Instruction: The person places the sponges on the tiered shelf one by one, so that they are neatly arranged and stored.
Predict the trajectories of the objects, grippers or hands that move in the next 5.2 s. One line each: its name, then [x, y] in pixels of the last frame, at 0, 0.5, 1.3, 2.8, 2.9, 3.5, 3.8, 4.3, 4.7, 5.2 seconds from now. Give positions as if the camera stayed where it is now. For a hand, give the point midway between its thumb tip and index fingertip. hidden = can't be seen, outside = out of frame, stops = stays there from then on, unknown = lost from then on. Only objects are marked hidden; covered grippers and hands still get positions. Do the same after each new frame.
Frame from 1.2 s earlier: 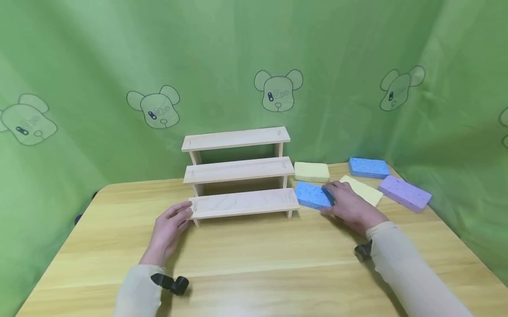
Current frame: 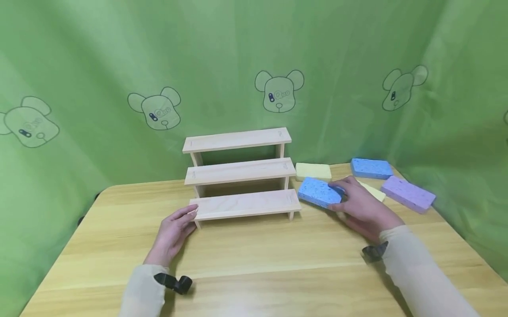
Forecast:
blue sponge: [320, 193] [324, 183] [322, 176] [304, 166] [302, 166] [290, 160] [287, 159] [277, 157] [268, 154] [263, 147]
right hand: [340, 194] [344, 185] [344, 178] [328, 168] [325, 167] [313, 161] [310, 159] [301, 155] [292, 152] [287, 146]

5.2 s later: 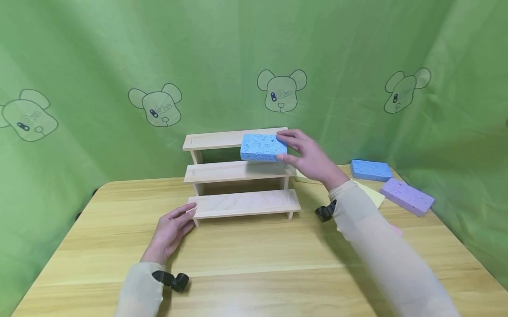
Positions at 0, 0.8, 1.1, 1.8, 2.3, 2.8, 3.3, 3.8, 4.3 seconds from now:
blue sponge: [264, 147] [249, 143] [241, 138] [233, 136] [228, 134] [223, 136] stops
right hand: [288, 146] [272, 141] [265, 137] [256, 134] [251, 131] [246, 134] [248, 135] [268, 137] [288, 146]

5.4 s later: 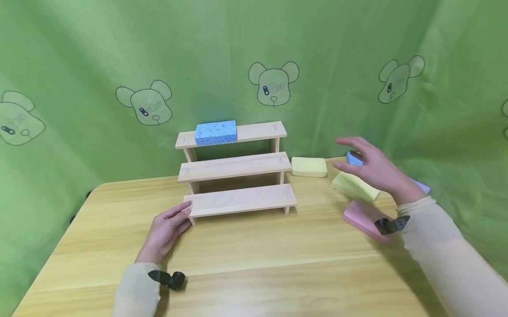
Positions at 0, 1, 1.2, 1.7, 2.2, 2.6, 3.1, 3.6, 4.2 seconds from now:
yellow sponge: [356, 188] [356, 188] [356, 188] [356, 188] [352, 185] [352, 185] [354, 186] [354, 184] [356, 173]
right hand: [345, 153] [377, 174] [377, 180] [376, 189] [373, 190] [375, 189] [376, 190] [379, 186] [384, 176]

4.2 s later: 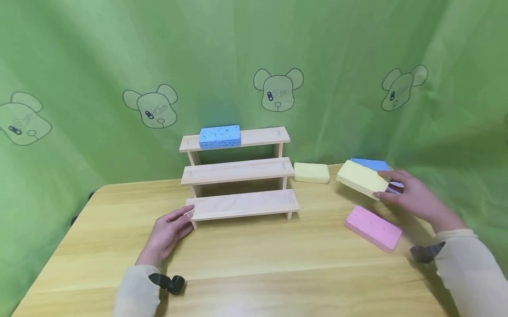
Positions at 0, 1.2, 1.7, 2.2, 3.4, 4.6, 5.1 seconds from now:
yellow sponge: [363, 179] [336, 164] [325, 163] [316, 156] [293, 145] [273, 135] [270, 130]
right hand: [387, 182] [361, 169] [352, 168] [342, 160] [319, 146] [298, 133] [294, 128]

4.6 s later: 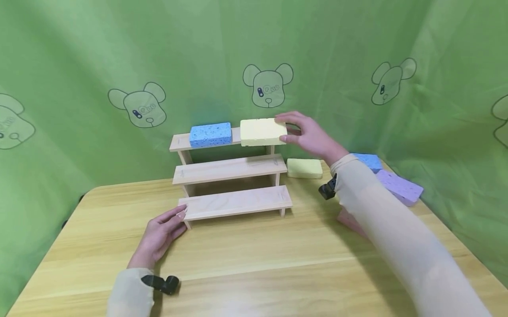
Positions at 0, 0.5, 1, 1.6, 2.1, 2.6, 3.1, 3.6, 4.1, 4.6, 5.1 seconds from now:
right hand: [289, 129] [285, 124] [282, 123] [285, 122] [299, 128] [318, 141] [343, 154] [370, 173] [380, 195] [386, 218] [385, 225]

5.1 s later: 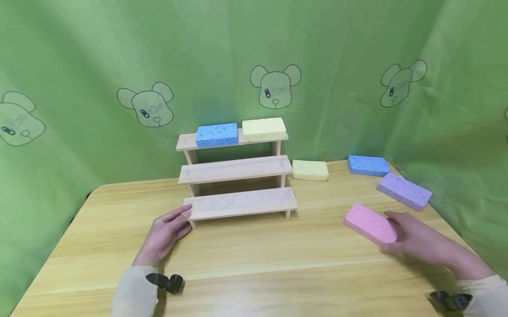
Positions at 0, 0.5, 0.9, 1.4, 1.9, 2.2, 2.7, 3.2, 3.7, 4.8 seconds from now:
pink sponge: [371, 225] [370, 225] [371, 225] [363, 215] [362, 205] [358, 202] [348, 195] [342, 192] [333, 187] [298, 177]
right hand: [392, 229] [392, 229] [392, 227] [387, 218] [387, 208] [382, 204] [370, 198] [365, 193] [358, 189] [324, 177]

